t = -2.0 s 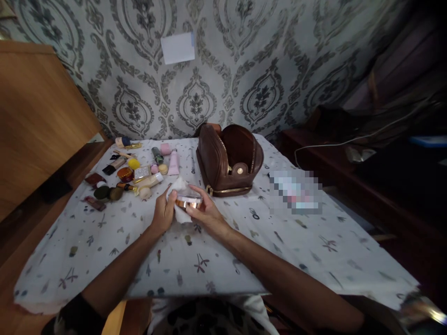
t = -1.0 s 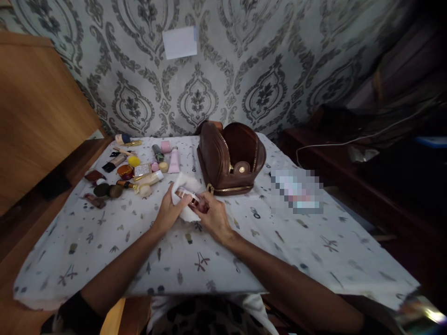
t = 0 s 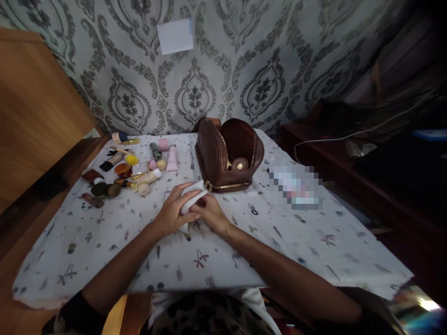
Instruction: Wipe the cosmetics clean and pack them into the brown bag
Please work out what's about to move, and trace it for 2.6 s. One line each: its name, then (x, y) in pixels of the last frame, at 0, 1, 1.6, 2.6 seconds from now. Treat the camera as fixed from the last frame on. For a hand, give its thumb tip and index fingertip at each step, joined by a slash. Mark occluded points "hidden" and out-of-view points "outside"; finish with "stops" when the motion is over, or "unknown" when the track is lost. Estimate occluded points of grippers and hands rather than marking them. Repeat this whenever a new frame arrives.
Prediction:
white wipe: (191, 196) (183, 198) (183, 179) (186, 196)
round pink blush compact: (198, 202) (186, 209) (189, 192) (229, 125)
left hand: (199, 215)/(201, 190) (181, 190)/(184, 193) (192, 198)/(184, 175) (190, 199)/(189, 193)
right hand: (187, 205)/(191, 206) (187, 200)/(182, 200) (189, 198)/(189, 189) (228, 140)/(232, 127)

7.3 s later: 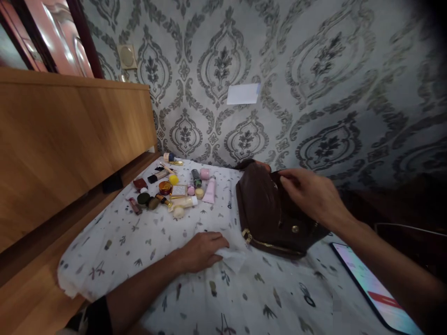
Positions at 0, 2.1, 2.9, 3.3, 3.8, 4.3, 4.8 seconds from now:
white wipe: (229, 252) (175, 182) (191, 188) (202, 192) (251, 258) (235, 240) (223, 234)
square gold glitter compact: (180, 191) (180, 191) (197, 195) (210, 198) (224, 226) (243, 265) (239, 248)
left hand: (223, 256)/(228, 252) (173, 187)/(174, 177) (182, 198)/(189, 184) (206, 211)/(208, 183) (239, 265)/(257, 255) (241, 271)/(238, 224) (237, 261)/(220, 219)
right hand: (279, 177)/(276, 178) (218, 258)/(213, 257) (219, 259)/(212, 256) (238, 239)/(223, 236) (244, 234)/(237, 235) (241, 234)/(231, 233) (245, 236)/(232, 230)

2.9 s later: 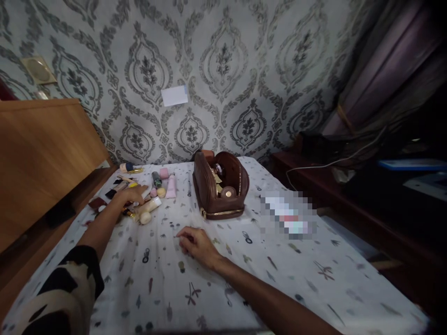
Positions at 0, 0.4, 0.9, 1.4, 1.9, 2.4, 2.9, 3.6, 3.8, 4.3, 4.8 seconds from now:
white wipe: (147, 190) (155, 190) (201, 227) (189, 219) (181, 219) (178, 215) (174, 220) (170, 222) (170, 220) (172, 218) (165, 219)
square gold glitter compact: (154, 194) (162, 193) (177, 212) (195, 235) (192, 224) (190, 221) (187, 224) (186, 222) (186, 222) (186, 222) (181, 221)
left hand: (144, 203)/(150, 187) (161, 205)/(161, 181) (193, 237)/(204, 223) (199, 241)/(188, 206) (195, 236)/(177, 208) (188, 231)/(176, 215) (187, 236)/(172, 216) (183, 233)/(173, 226) (181, 232)/(172, 227) (182, 239)/(172, 203) (170, 221)/(171, 210)
right hand: (181, 240)/(176, 241) (188, 217)/(180, 220) (195, 212)/(190, 214) (191, 212)/(184, 215) (193, 212)/(186, 212) (192, 215)/(191, 213) (190, 225)/(188, 215) (191, 221)/(191, 212) (189, 224)/(192, 214) (186, 228)/(190, 207) (190, 222)/(192, 220)

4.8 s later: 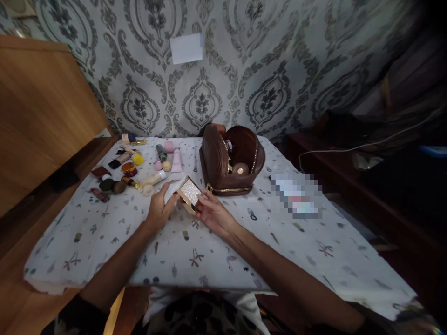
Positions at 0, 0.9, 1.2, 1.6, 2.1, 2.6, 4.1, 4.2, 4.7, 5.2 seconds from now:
white wipe: (172, 191) (179, 193) (172, 192) (183, 186) (196, 195) (186, 197) (187, 193) (186, 193) (182, 195) (189, 198)
square gold glitter compact: (190, 194) (193, 193) (191, 194) (197, 190) (196, 195) (196, 201) (202, 188) (202, 190) (197, 194) (204, 188)
left hand: (178, 193)/(179, 182) (186, 200)/(184, 180) (178, 192)/(179, 182) (186, 201)/(187, 181) (193, 211)/(201, 196) (183, 199)/(187, 184) (187, 201)/(188, 194) (186, 200)/(186, 191) (182, 189)/(184, 194) (190, 199)/(189, 209)
right hand: (199, 195)/(200, 194) (199, 195)/(201, 191) (196, 198)/(199, 194) (196, 197)/(200, 193) (204, 191)/(193, 195) (196, 200)/(188, 196) (208, 184)/(199, 185) (206, 185)/(198, 186) (204, 187)/(196, 188) (211, 182)/(204, 183)

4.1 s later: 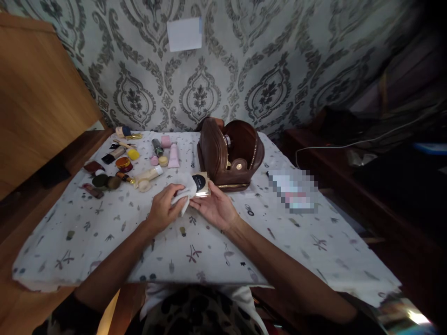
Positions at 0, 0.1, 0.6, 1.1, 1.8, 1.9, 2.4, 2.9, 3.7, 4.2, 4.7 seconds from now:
white wipe: (184, 189) (184, 189) (180, 191) (186, 195) (176, 189) (183, 195) (179, 189) (184, 191) (172, 180) (179, 186) (171, 182)
square gold glitter compact: (200, 184) (200, 186) (194, 190) (202, 184) (190, 198) (188, 208) (192, 197) (195, 186) (184, 194) (192, 184) (189, 191)
left hand: (185, 197)/(185, 190) (184, 196)/(184, 187) (179, 185)/(181, 190) (187, 195)/(186, 205) (177, 188)/(178, 185) (181, 192)/(184, 187) (176, 187)/(180, 183) (184, 189)/(180, 188) (170, 181)/(170, 182) (180, 187)/(179, 185) (174, 182)/(173, 181)
right hand: (206, 180)/(197, 181) (204, 181)/(195, 182) (202, 183)/(194, 183) (209, 178)/(202, 179) (191, 194)/(187, 195) (187, 199)/(183, 201) (195, 190)/(189, 190) (202, 184)/(198, 181) (192, 197)/(194, 179) (195, 193)/(201, 178) (195, 191)/(195, 185)

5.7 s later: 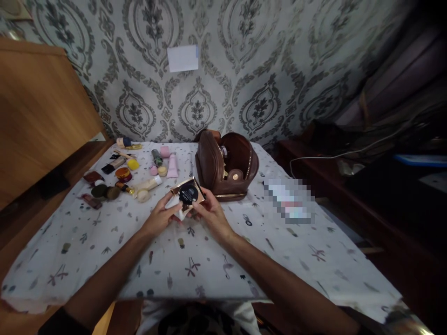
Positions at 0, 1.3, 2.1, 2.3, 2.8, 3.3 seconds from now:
white wipe: (178, 207) (172, 201) (184, 207) (185, 207) (187, 207) (176, 196)
square gold glitter compact: (188, 194) (237, 140) hidden hidden hidden hidden
left hand: (183, 202)/(183, 190) (169, 202)/(176, 194) (177, 209)/(183, 202) (179, 210)/(185, 202) (179, 210)/(187, 204) (164, 203)/(175, 189)
right hand: (192, 203)/(195, 189) (231, 157)/(231, 127) (235, 158)/(230, 149) (236, 157)/(232, 152) (236, 159)/(229, 151) (199, 180)/(204, 186)

